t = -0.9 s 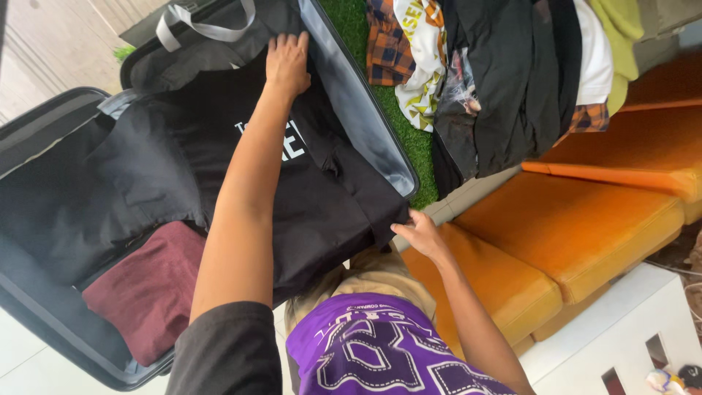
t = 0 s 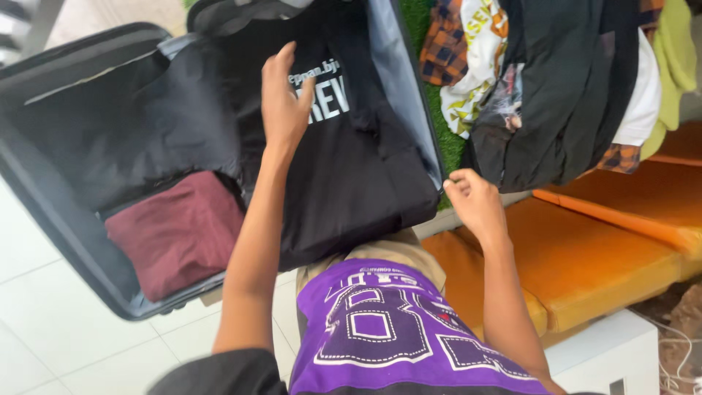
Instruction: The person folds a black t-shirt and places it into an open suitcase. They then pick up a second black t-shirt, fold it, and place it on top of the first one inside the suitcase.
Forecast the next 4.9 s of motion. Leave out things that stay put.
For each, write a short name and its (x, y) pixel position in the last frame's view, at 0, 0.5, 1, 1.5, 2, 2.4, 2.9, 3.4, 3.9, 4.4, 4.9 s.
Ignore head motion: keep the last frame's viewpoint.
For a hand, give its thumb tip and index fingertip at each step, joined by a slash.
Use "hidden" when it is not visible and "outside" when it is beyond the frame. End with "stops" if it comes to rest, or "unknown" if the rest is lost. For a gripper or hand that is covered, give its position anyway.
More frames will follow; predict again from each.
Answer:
black t-shirt with white CREW print: (318, 143) (313, 143) (286, 181) (291, 213) (285, 196) (298, 194) (289, 184) (294, 165) (301, 186) (293, 185) (265, 192)
left hand: (307, 81)/(288, 49) (227, 180)/(237, 174) (162, 193)/(154, 182) (236, 225)/(186, 217) (232, 240)/(213, 229) (263, 235)/(247, 216) (244, 294)/(223, 285) (278, 290)/(269, 294) (307, 301)/(296, 285) (284, 303)/(275, 298) (287, 302)/(281, 297)
right hand: (444, 184)/(450, 178) (258, 199)/(249, 165) (290, 230)/(282, 209) (266, 206)/(266, 189) (177, 168)/(174, 151) (237, 131)/(257, 123) (238, 134)/(257, 114) (247, 72)/(256, 73) (310, 224)/(308, 219) (317, 271)/(314, 263) (297, 266)/(295, 258)

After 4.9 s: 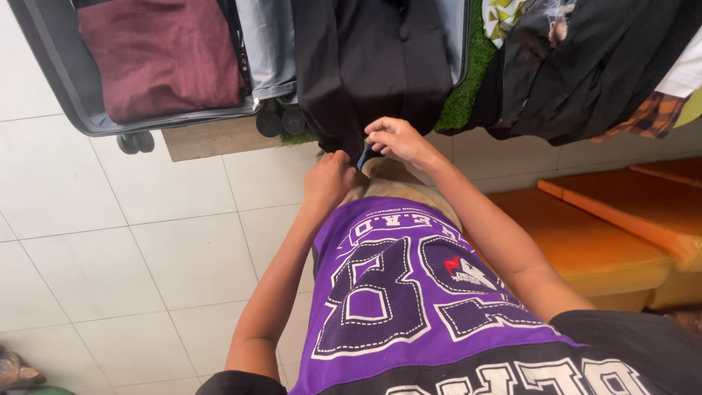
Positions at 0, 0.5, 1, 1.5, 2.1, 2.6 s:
black t-shirt with white CREW print: (367, 44) (376, 34) (387, 3) outside outside (384, 21)
left hand: (351, 168)/(345, 162) (368, 107)/(348, 93) (385, 91)/(364, 86) (374, 84)/(368, 85) (383, 78)/(378, 75) (346, 75)/(357, 62)
right hand: (373, 134)/(368, 131) (417, 103)/(407, 103) outside outside outside (370, 94)/(372, 100)

